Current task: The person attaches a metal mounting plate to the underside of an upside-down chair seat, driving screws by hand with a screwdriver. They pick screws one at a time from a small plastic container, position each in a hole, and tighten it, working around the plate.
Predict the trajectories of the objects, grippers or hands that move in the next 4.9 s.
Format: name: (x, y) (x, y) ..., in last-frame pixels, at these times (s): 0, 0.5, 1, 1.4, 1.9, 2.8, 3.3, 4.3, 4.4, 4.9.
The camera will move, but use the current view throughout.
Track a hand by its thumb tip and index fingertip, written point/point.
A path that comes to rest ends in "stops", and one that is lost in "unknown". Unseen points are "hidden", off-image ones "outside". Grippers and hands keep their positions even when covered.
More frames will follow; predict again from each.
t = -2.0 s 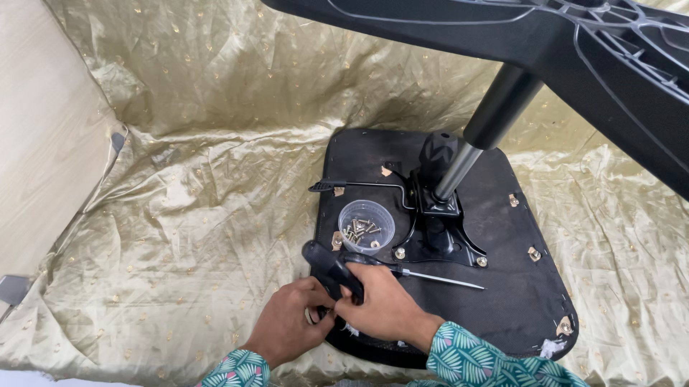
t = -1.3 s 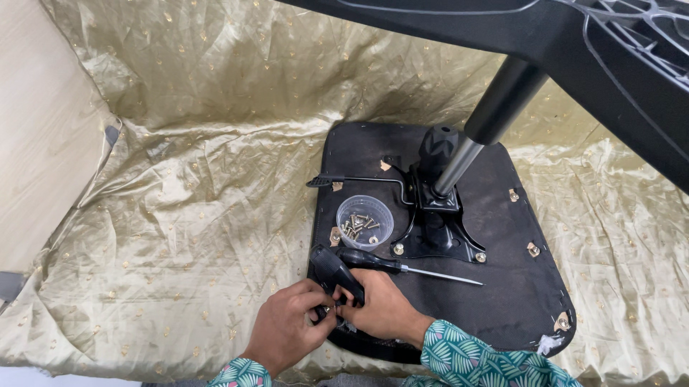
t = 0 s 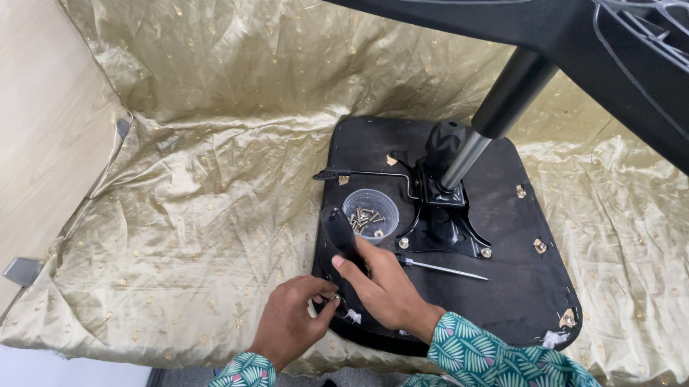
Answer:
black-handled screwdriver with dark shaft: (348, 247) (346, 243) (342, 263) (324, 263) (334, 267) (352, 233) (346, 275) (340, 260) (347, 247) (337, 247)
right hand: (339, 261)/(334, 253) (328, 256)/(332, 253) (325, 279)/(327, 272) (321, 286)/(322, 278) (315, 289)/(332, 275) (326, 243)/(332, 249) (341, 303)/(358, 298) (343, 270)/(340, 282) (340, 256)/(340, 269) (322, 267)/(322, 255)

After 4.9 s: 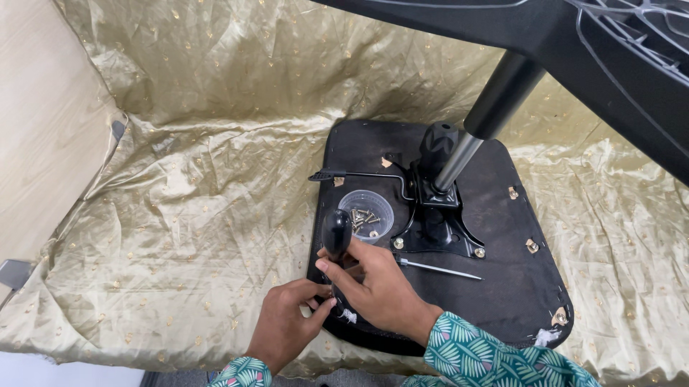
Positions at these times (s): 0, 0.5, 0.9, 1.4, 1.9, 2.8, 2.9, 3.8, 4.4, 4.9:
black-handled screwdriver with dark shaft: (336, 247) (349, 256) (331, 265) (328, 264) (332, 270) (341, 260) (339, 262) (328, 249) (339, 256) (352, 250)
right hand: (321, 266)/(321, 255) (330, 273)/(330, 265) (317, 284)/(321, 274) (322, 285)/(327, 274) (303, 289)/(323, 281) (325, 284)/(325, 271) (320, 283)/(325, 273) (324, 277)/(317, 259) (317, 277)/(321, 266) (318, 275)/(346, 275)

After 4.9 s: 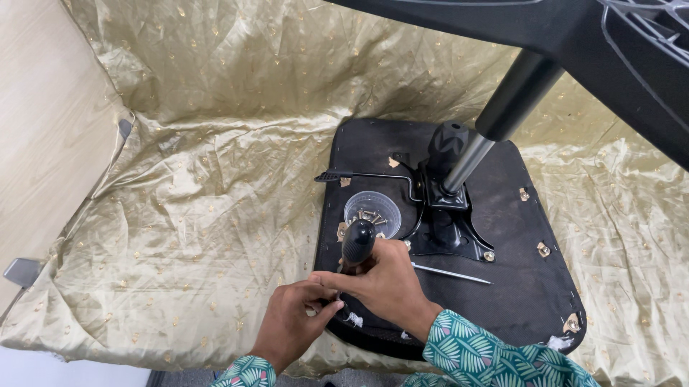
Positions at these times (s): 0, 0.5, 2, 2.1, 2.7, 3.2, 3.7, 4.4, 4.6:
black-handled screwdriver with dark shaft: (354, 253) (337, 273) (473, 261) (481, 260) (506, 251) (520, 251) (520, 245) (520, 236) (520, 247)
silver screw: (489, 256) (489, 256) (489, 256) (489, 256) (489, 256) (489, 256) (489, 256) (547, 279) (546, 278)
left hand: (339, 305)/(332, 296) (336, 303)/(331, 297) (418, 306)/(422, 288) (428, 305)/(432, 287) (456, 301)/(457, 283) (470, 300)/(466, 281) (459, 283)/(450, 266) (472, 281)/(463, 269) (466, 281)/(459, 269)
right hand: (319, 277)/(348, 278) (324, 290)/(323, 277) (451, 273)/(443, 261) (460, 271)/(452, 260) (488, 265)/(477, 254) (504, 264)/(493, 253) (504, 259)/(494, 248) (507, 251)/(498, 242) (502, 261)/(508, 255)

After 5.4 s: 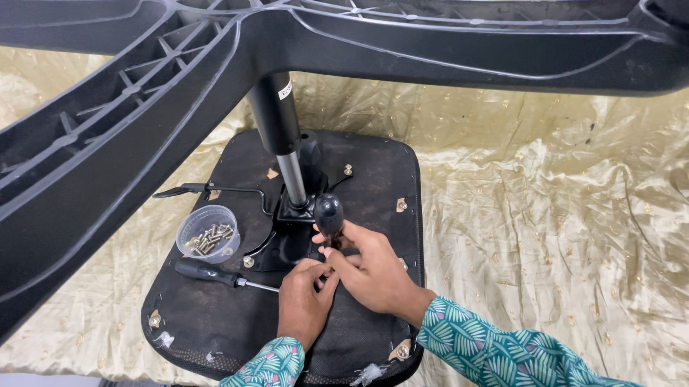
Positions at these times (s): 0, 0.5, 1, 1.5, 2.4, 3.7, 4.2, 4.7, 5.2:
black-handled screwdriver with dark shaft: (329, 226) (349, 199) (337, 246) (339, 243) (342, 241) (322, 217) (323, 219) (322, 224) (322, 229)
right hand: (328, 251)/(318, 226) (348, 217)/(349, 221) (330, 270)/(343, 270) (332, 267)/(344, 269) (332, 261)/(342, 268) (306, 234)/(311, 227) (311, 240)/(316, 235) (311, 243)/(314, 235) (310, 250)/(311, 240)

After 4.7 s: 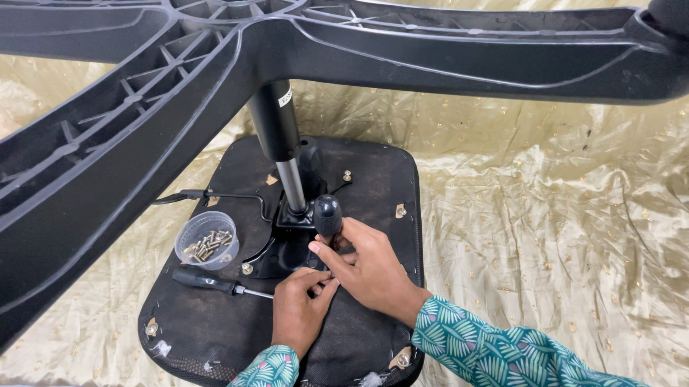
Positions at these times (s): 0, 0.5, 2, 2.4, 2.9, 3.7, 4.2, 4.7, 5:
black-handled screwdriver with dark shaft: (328, 228) (328, 233) (338, 213) (343, 249) (351, 242) stops
right hand: (316, 247)/(320, 238) (315, 253)/(317, 244) (337, 234)/(346, 237) (342, 276)/(342, 272) (338, 275)/(349, 269) stops

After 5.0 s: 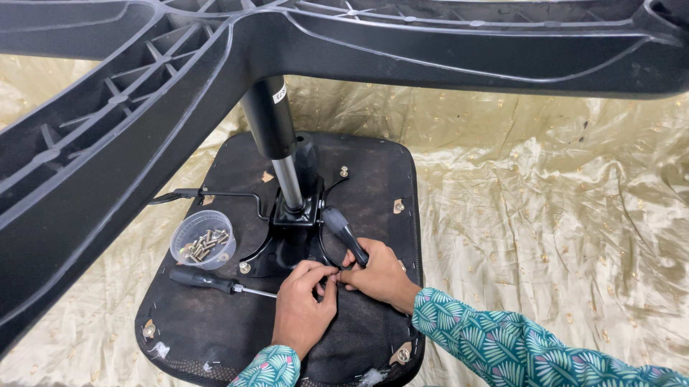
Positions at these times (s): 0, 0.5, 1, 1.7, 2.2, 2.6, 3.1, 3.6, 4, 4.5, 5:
black-handled screwdriver with dark shaft: (350, 239) (349, 239) (350, 239) (350, 239) (349, 239) (349, 238) (349, 239) (350, 239) (349, 239) (331, 213) (365, 181)
right hand: (338, 275)/(348, 267) (341, 272)/(349, 266) (341, 272)/(348, 265) (340, 274)/(348, 266) (340, 272)/(348, 266) (341, 272)/(348, 266) (341, 273)/(350, 267) (340, 274)/(349, 267) (340, 274)/(348, 266) (323, 228)/(328, 235) (349, 193)/(343, 192)

